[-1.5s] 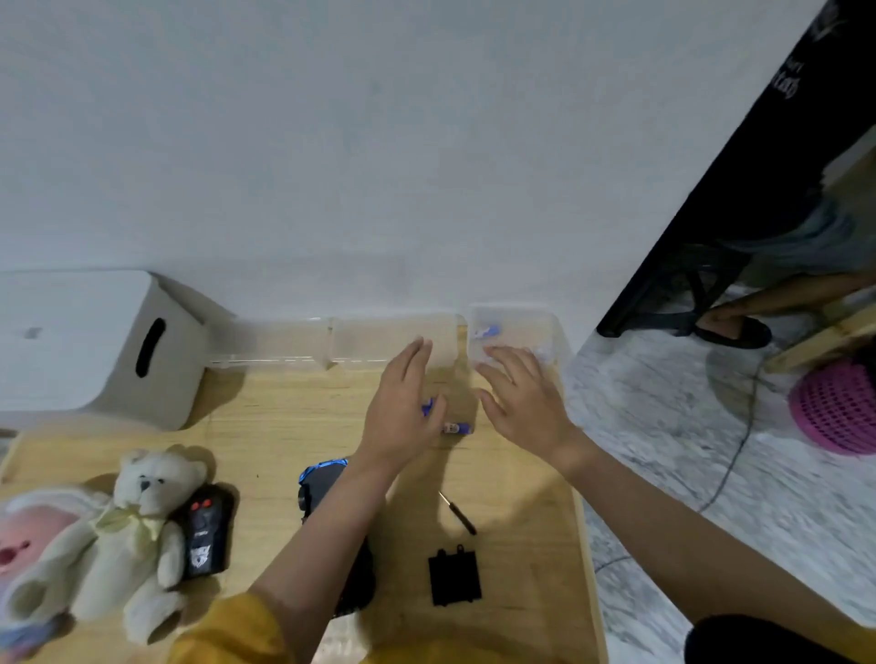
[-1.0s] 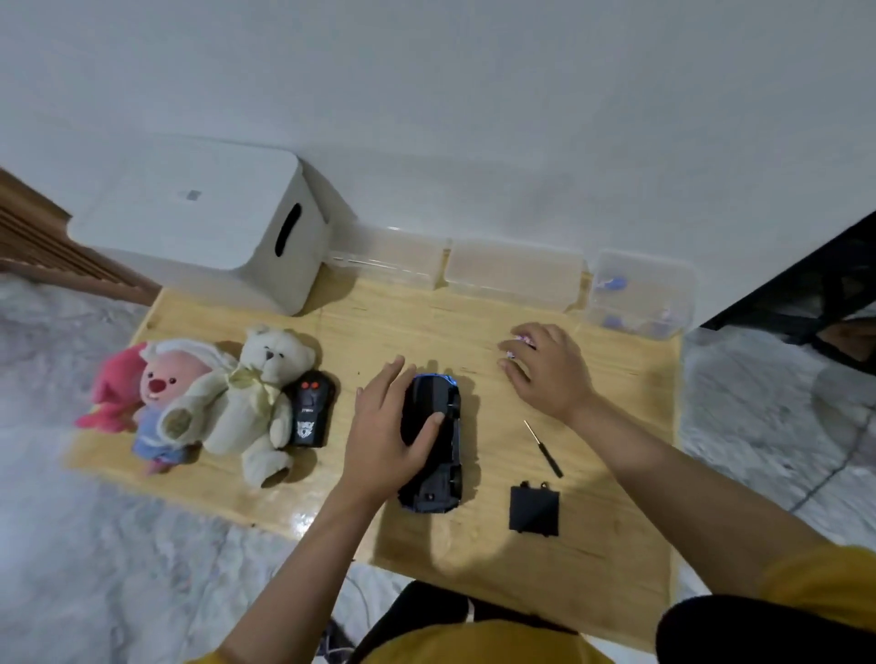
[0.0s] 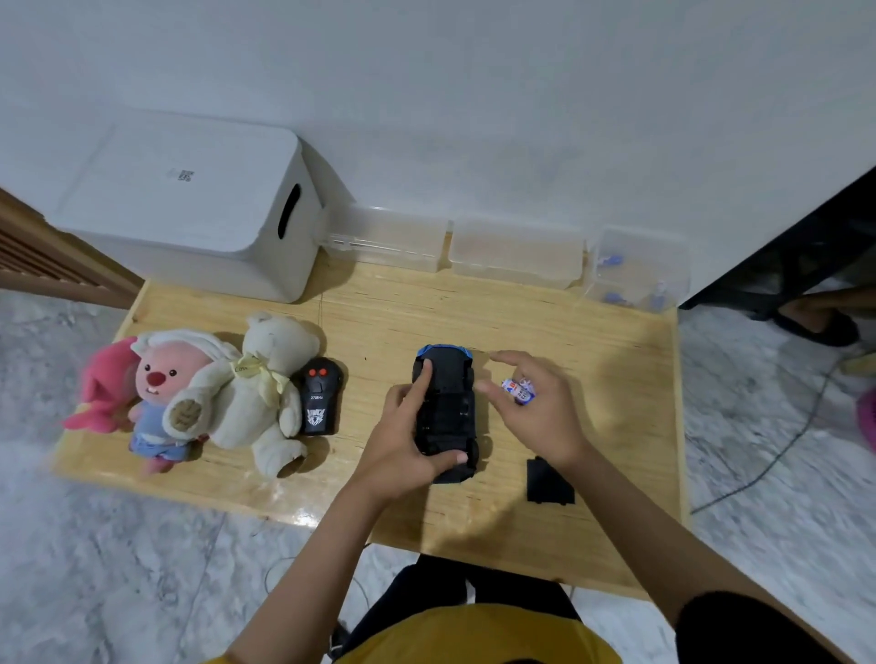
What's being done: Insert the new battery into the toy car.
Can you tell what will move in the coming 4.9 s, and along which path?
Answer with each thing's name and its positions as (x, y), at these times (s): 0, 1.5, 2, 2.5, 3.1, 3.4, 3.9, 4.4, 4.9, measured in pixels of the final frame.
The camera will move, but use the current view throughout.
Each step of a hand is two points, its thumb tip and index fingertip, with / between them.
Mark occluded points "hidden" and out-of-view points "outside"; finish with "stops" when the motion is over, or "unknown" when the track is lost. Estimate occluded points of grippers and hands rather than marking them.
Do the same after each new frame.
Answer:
black and blue toy car: (445, 412) (449, 387) (443, 393) (443, 395) (444, 398) (439, 401) (442, 406) stops
blue and white AA battery: hidden (478, 369) (461, 388) (446, 387) (436, 396) (432, 401) (433, 409) (433, 412) (441, 409)
left hand: (469, 459)/(428, 358) (469, 430)/(429, 334) (467, 433)/(422, 344) (463, 435)/(421, 342) (459, 442)/(425, 347) (452, 443)/(422, 352) (422, 399)/(424, 356) (412, 403)/(419, 358) (435, 443)/(423, 362)
right hand: (480, 381)/(488, 360) (451, 362)/(454, 352) (442, 388)/(454, 384) (441, 386)/(433, 375) (439, 395)/(433, 383) (432, 400)/(428, 394) (433, 408)/(428, 398) (431, 408)/(434, 396) (474, 357)/(496, 401)

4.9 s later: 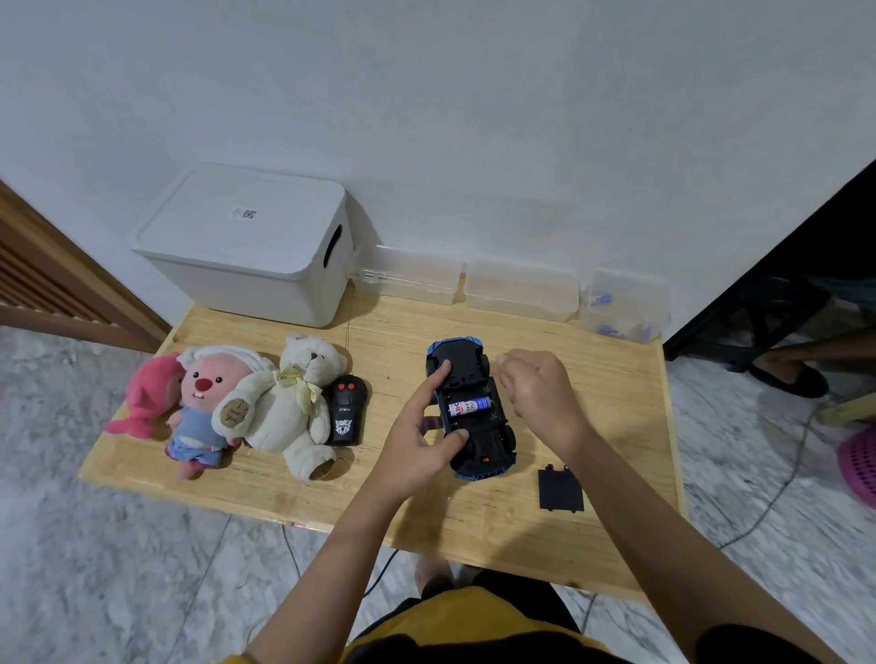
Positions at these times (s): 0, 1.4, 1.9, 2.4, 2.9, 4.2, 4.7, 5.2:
black and blue toy car: (469, 408) (476, 409) (463, 399) (458, 394) (458, 385) (463, 353) (463, 422) (482, 457)
blue and white AA battery: (469, 405) (471, 407) (463, 395) (460, 391) (460, 384) (465, 355) (464, 422) (482, 456)
blue and white AA battery: hidden (496, 392) (486, 396) (469, 401) (465, 397) (470, 367) (468, 434) (483, 470)
blue and white AA battery: hidden (522, 403) (526, 402) (523, 400) (509, 394) (468, 342) (462, 408) (481, 443)
left hand: (464, 434)/(454, 364) (469, 432)/(461, 368) (479, 440)/(445, 363) (478, 441)/(440, 359) (473, 434)/(445, 348) (487, 407)/(460, 318) (461, 476)/(458, 388) (473, 509)/(478, 422)
right hand: (498, 359)/(520, 391) (479, 399)/(488, 374) (482, 393)/(503, 392) (481, 385)/(488, 391) (472, 385)/(484, 391) (469, 338)/(478, 336) (551, 441)/(558, 430) (553, 513)/(572, 479)

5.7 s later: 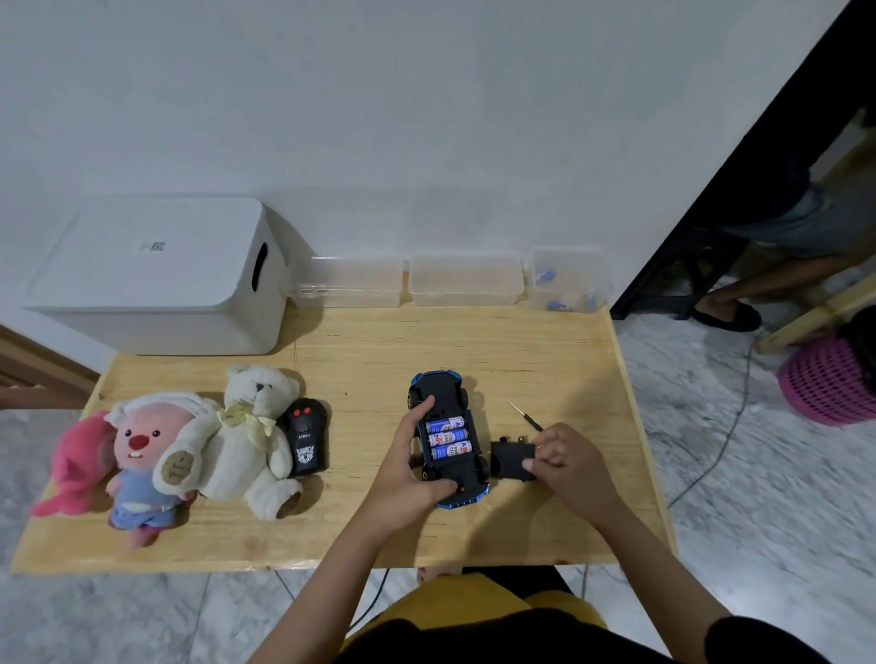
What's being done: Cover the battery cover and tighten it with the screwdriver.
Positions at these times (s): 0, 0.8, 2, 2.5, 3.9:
black and blue toy car: (448, 438) (461, 352) (472, 350) (467, 349) (457, 342)
black battery cover: (513, 460) (461, 334) (476, 337) (470, 334) (462, 327)
left hand: (451, 489)/(440, 402) (468, 381)/(451, 313) (481, 381)/(466, 309) (475, 376)/(458, 317) (465, 372)/(446, 309)
right hand: (525, 465)/(536, 450) (477, 348)/(478, 323) (492, 336)/(490, 327) (490, 334)/(486, 324) (481, 327)/(483, 322)

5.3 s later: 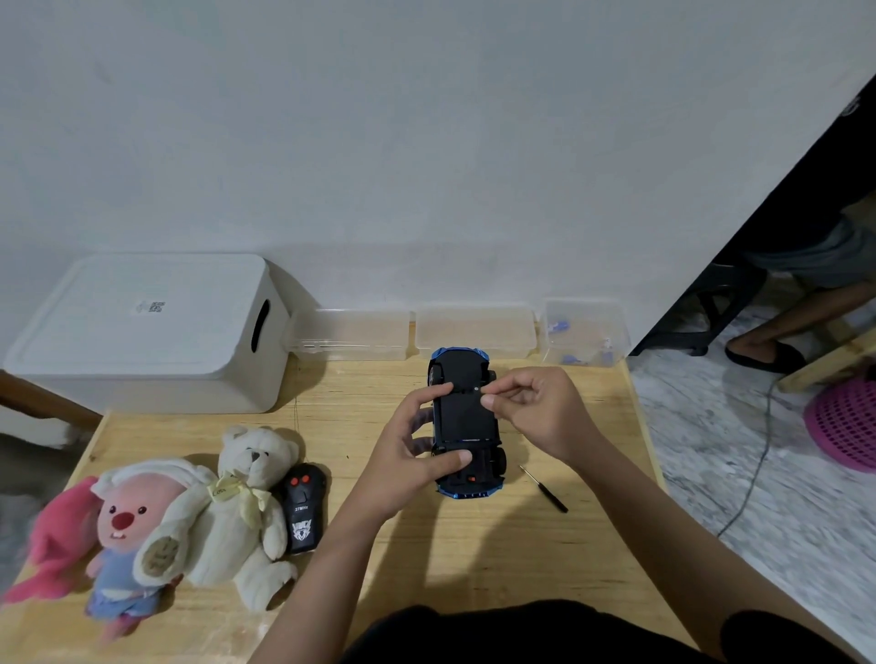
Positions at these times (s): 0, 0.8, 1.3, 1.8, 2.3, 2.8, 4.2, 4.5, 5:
black and blue toy car: (465, 422) (446, 403) (452, 411) (451, 413) (447, 411) (445, 410) (441, 411) (440, 415) (435, 408)
black battery cover: (465, 416) (450, 410) (455, 403) (449, 406) (446, 401) (444, 400) (442, 405) (440, 410) (435, 407)
left hand: (471, 456)/(455, 387) (453, 435)/(436, 382) (457, 444)/(437, 373) (454, 444)/(436, 374) (449, 443)/(430, 372) (448, 443)/(427, 370) (447, 443)/(430, 376) (440, 442)/(428, 377) (422, 401)/(423, 379)
right hand: (483, 400)/(482, 394) (471, 405)/(475, 390) (476, 394)/(474, 378) (468, 397)/(466, 378) (463, 391)/(463, 374) (461, 389)/(460, 371) (460, 387)/(460, 381) (457, 395)/(458, 389) (449, 395)/(448, 379)

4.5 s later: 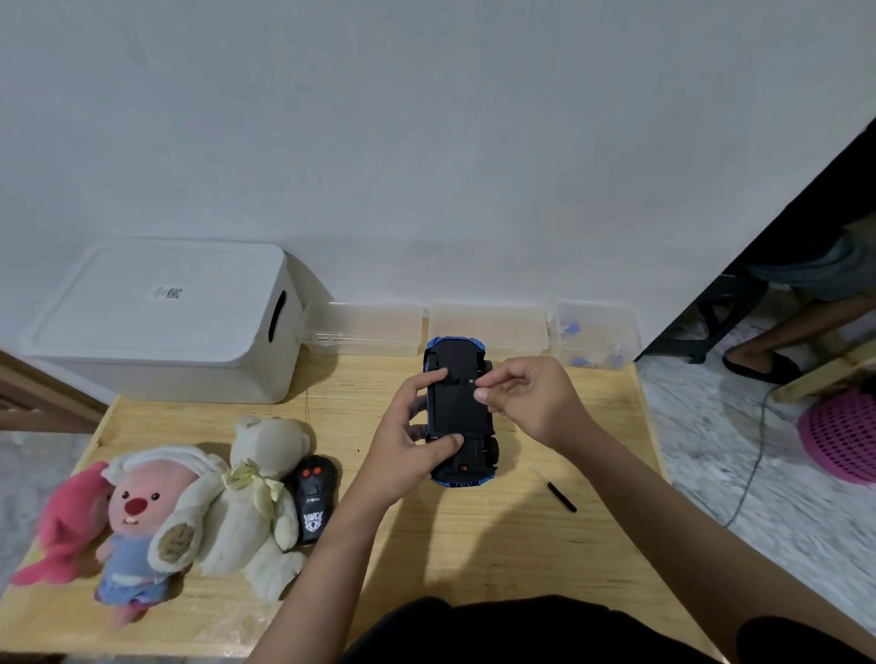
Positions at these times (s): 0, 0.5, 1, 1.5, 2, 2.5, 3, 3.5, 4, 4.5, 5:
black and blue toy car: (460, 411) (456, 404) (459, 404) (442, 413) (433, 424) (428, 425) (441, 422) (466, 421) stops
blue and white AA battery: hidden hidden hidden (438, 398) (427, 409) (420, 412) (434, 407) hidden hidden hidden hidden
black battery cover: (458, 407) (456, 403) (463, 397) (498, 392) (489, 400) (478, 410) (480, 408) (467, 413) stops
left hand: (460, 438)/(449, 373) (443, 397)/(444, 375) (439, 395)/(443, 372) (453, 423)/(417, 392) (436, 398)/(409, 401) (437, 405)/(406, 403) (445, 425)/(420, 399) (463, 445)/(447, 392) (449, 443)/(446, 386) stops
right hand: (476, 392)/(477, 386) (470, 391)/(470, 376) (484, 384)/(484, 376) (518, 380)/(519, 372) (510, 388)/(510, 380) (498, 397)/(498, 390) (500, 395)/(500, 388) (486, 397)/(484, 388) stops

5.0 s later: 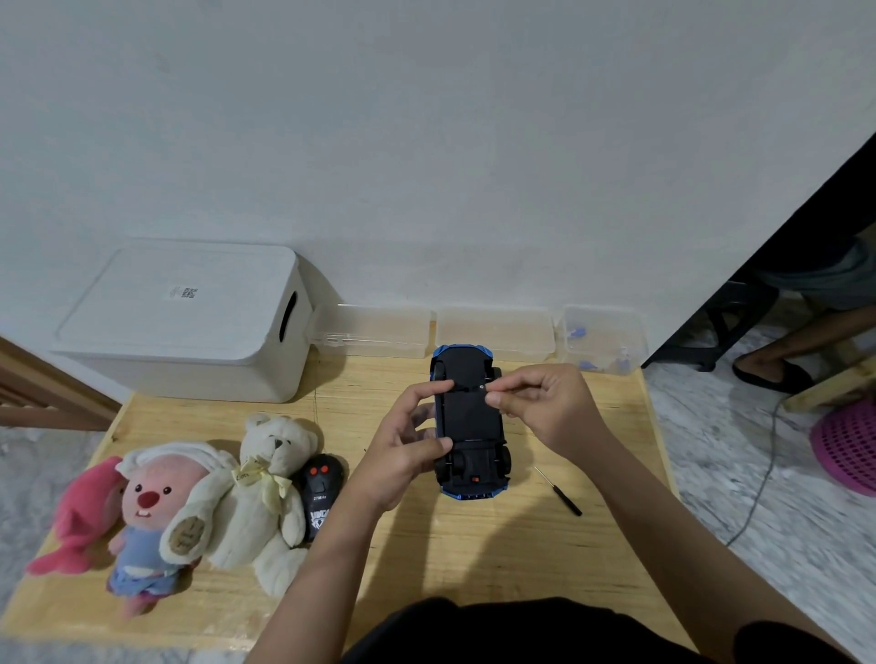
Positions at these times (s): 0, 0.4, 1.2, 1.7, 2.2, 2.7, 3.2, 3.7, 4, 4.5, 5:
black and blue toy car: (468, 422) (466, 422) (465, 417) (460, 418) (451, 439) (456, 447) (469, 394) (472, 393) (471, 395) (466, 403) (468, 406)
black battery cover: (469, 415) (467, 415) (465, 411) (460, 413) (454, 437) (459, 444) (473, 391) (476, 389) (477, 392) (471, 399) (472, 402)
small black screwdriver: (560, 493) (560, 493) (560, 493) (554, 486) (549, 480) (555, 452) (531, 360) (528, 355) (525, 357) (506, 351) (495, 342)
left hand: (454, 444)/(453, 388) (451, 431)/(451, 387) (450, 427)/(450, 386) (440, 406)/(446, 386) (435, 423)/(456, 393) (441, 426)/(463, 401) (466, 375)/(464, 339) (471, 374)/(467, 336) (472, 377)/(470, 338) (466, 384)/(467, 343) (467, 384)/(467, 345)
right hand: (487, 399)/(486, 389) (484, 397)/(484, 386) (482, 397)/(482, 385) (475, 400)/(474, 387) (548, 477)/(557, 463) (560, 458)/(558, 455) (536, 358)/(529, 355) (533, 354)/(528, 349) (528, 355)/(522, 353) (508, 343)/(501, 345) (499, 335)/(498, 306)

